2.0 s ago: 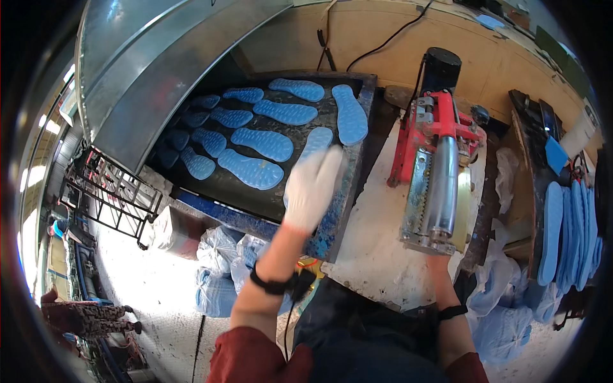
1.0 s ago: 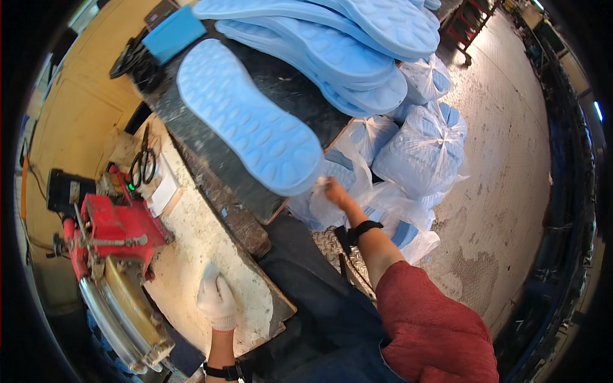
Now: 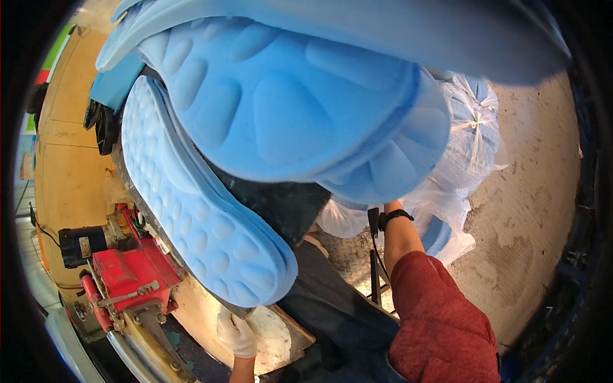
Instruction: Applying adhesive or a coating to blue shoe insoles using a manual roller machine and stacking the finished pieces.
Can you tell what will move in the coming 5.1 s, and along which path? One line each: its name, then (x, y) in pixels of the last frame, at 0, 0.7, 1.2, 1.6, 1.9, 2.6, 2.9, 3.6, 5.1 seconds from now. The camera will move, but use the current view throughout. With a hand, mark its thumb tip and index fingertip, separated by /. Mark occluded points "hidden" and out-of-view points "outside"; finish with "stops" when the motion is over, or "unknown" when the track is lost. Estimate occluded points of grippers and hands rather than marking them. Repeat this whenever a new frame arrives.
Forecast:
stack of blue insoles: hidden (359, 189) (367, 215) (383, 277) outside (287, 363) (247, 304) (249, 288) (244, 297)
left hand: (232, 313)/(229, 305) (233, 311)/(232, 304) (239, 311)/(234, 304) (356, 366)/(300, 354) outside (257, 372)/(270, 322) (205, 310)/(219, 285) (238, 311)/(215, 293) (236, 313)/(227, 292)
right hand: (354, 178)/(366, 167) (354, 184)/(369, 166) (360, 203)/(366, 165) (441, 301)/(448, 265) outside (251, 351)/(244, 272) (251, 298)/(251, 266) (259, 271)/(252, 245) (241, 294)/(223, 294)

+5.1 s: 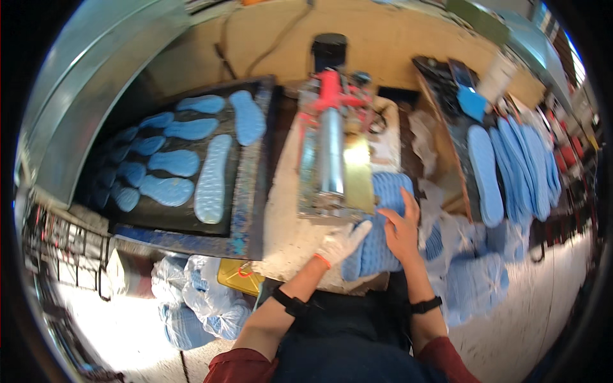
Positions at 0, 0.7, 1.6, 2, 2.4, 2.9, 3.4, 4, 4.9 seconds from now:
stack of blue insoles: (383, 225) (382, 227) (384, 229) (383, 230) (374, 226) (355, 222) (341, 224) (327, 223) (335, 222)
blue insole: (247, 117) (247, 117) (235, 113) (232, 118) stops
left hand: (364, 227)/(353, 213) (245, 150)/(215, 134) (251, 133)/(217, 114) (257, 145)/(233, 129) (286, 211)/(277, 209) (321, 209)/(320, 207) (308, 209)/(302, 208) (311, 213)/(301, 211) (315, 212)/(305, 209)
right hand: (384, 222)/(378, 210) (388, 223)/(412, 196) (393, 220)/(414, 203) (390, 220)/(413, 198) (384, 215)/(407, 196) (421, 247)/(420, 249) (429, 242)/(434, 240) (415, 239)/(423, 234) (391, 260)/(398, 255)

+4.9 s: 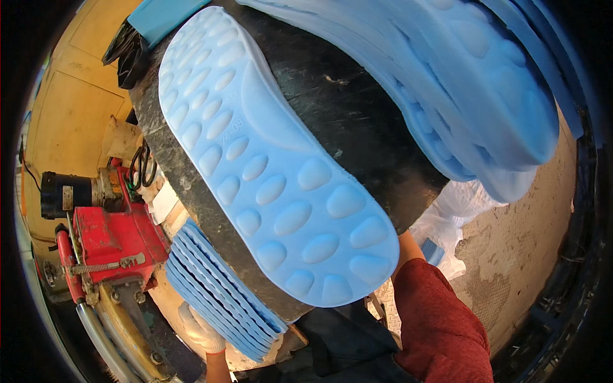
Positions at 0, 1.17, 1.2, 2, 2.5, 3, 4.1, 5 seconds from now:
stack of blue insoles: hidden (404, 284) (392, 301) outside outside outside (215, 336) (179, 337)
thin stack of blue insoles: (263, 163) (263, 163) (263, 163) (263, 163) (263, 163) (263, 163) (263, 163) (261, 105)
left hand: (193, 306)/(192, 301) (246, 355)/(230, 331) (267, 365)/(240, 331) outside/(213, 366) outside/(192, 372) outside/(193, 373) (189, 328)/(156, 323) (207, 326)/(188, 307)
right hand: (350, 211)/(357, 194) (411, 324)/(418, 268) (401, 350)/(412, 287) outside outside outside (195, 321)/(195, 294) (250, 132)/(286, 51)

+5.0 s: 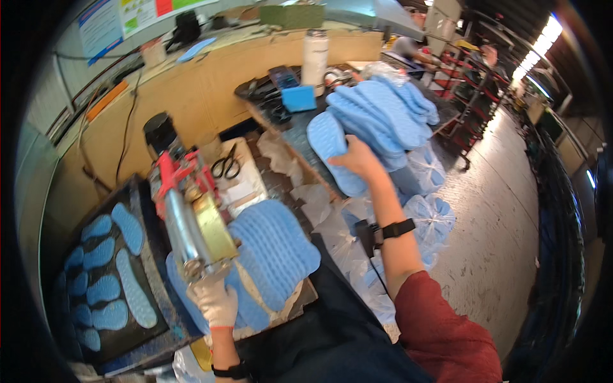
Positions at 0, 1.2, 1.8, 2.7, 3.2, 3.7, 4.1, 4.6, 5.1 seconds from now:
stack of blue insoles: (193, 295) (183, 286) (185, 295) (190, 293) (189, 292) (188, 292) (187, 295) (191, 289) (201, 301)
thin stack of blue insoles: (335, 153) (234, 299) (241, 307) (245, 305) (244, 306) (244, 306) (246, 308) (251, 309) (248, 317)
small bunch of blue insoles: (391, 113) (391, 113) (391, 113) (391, 103) (417, 82) (394, 105) (420, 70) (272, 252) (253, 265)
left hand: (228, 289)/(221, 267) (205, 289)/(205, 276) (231, 293)/(228, 284) (232, 293)/(230, 282) (233, 294)/(231, 283) (233, 294)/(230, 283) (234, 294)/(230, 282) (239, 292)/(235, 279) (239, 290)/(232, 274)
right hand: (330, 160)/(344, 141) (227, 290)/(228, 282) (368, 143)/(365, 137) (391, 108)/(399, 100) (418, 73)/(414, 73) (394, 103)/(396, 102) (424, 77)/(425, 66) (269, 251)/(271, 224) (259, 258)/(258, 241)

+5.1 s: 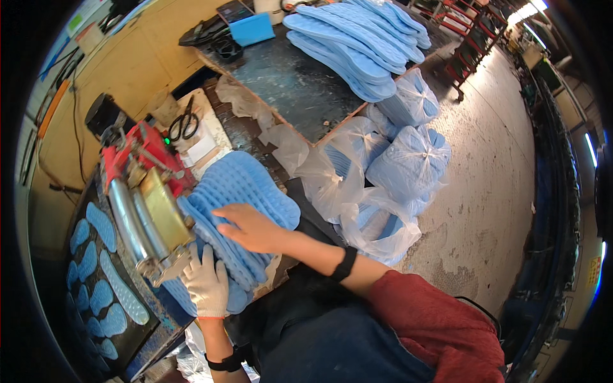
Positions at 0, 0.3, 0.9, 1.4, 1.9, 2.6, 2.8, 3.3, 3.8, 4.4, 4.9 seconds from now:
stack of blue insoles: (180, 289) (182, 272) (162, 256) (155, 257) (161, 253) (160, 254) (163, 254) (160, 254) (183, 246) (130, 304) (130, 304)
thin stack of blue insoles: (233, 292) (235, 300) hidden hidden hidden hidden hidden hidden hidden (212, 285) (212, 285)
small bunch of blue insoles: (220, 239) (228, 270) stops
blue insole: hidden hidden hidden hidden hidden hidden hidden hidden hidden (326, 292) (226, 342)
left hand: (216, 266)/(205, 249) (213, 277)/(202, 253) (207, 282)/(193, 260) (203, 284)/(192, 261) (212, 278)/(196, 257) (213, 276)/(195, 257) (215, 275)/(197, 256) (214, 276)/(200, 258) (218, 275)/(210, 253) (242, 335)/(239, 293) (222, 357)/(198, 337)
right hand: (227, 228)/(223, 208) (326, 170)/(322, 173) (295, 191)/(288, 186) (295, 205)/(295, 201) (296, 196)/(297, 192) (350, 147)/(352, 141) (340, 141)/(343, 135) (363, 156)/(365, 152) (368, 151)/(362, 151) (365, 313)/(339, 301) (278, 381)/(256, 378)

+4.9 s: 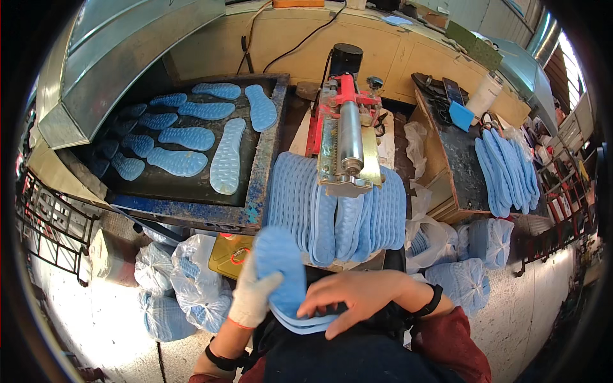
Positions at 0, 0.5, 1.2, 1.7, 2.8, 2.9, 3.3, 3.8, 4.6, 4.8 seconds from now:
blue insole: (282, 273) (302, 207) (299, 210) (299, 210) (292, 218) (294, 199) (326, 148) hidden hidden hidden
blue insole: (302, 327) (293, 259) hidden hidden hidden hidden (299, 210) (277, 194) (313, 140) (313, 161)
blue insole: (261, 107) (261, 107) (257, 99) (253, 100) (270, 75) stops
left hand: (279, 277)/(272, 246) (302, 185)/(286, 163) (280, 127)/(278, 113) (264, 130)/(270, 113) (288, 197)/(295, 175) (285, 163)/(294, 136) (317, 146)/(325, 139) (277, 170)/(287, 148) (311, 146)/(309, 134) (306, 172)/(306, 153)
right hand: (328, 328)/(305, 313) (349, 210)/(358, 198) (353, 212)/(361, 198) (353, 217)/(363, 201) (352, 211)/(347, 214) (356, 211)/(356, 212) (353, 214)/(359, 218) stops

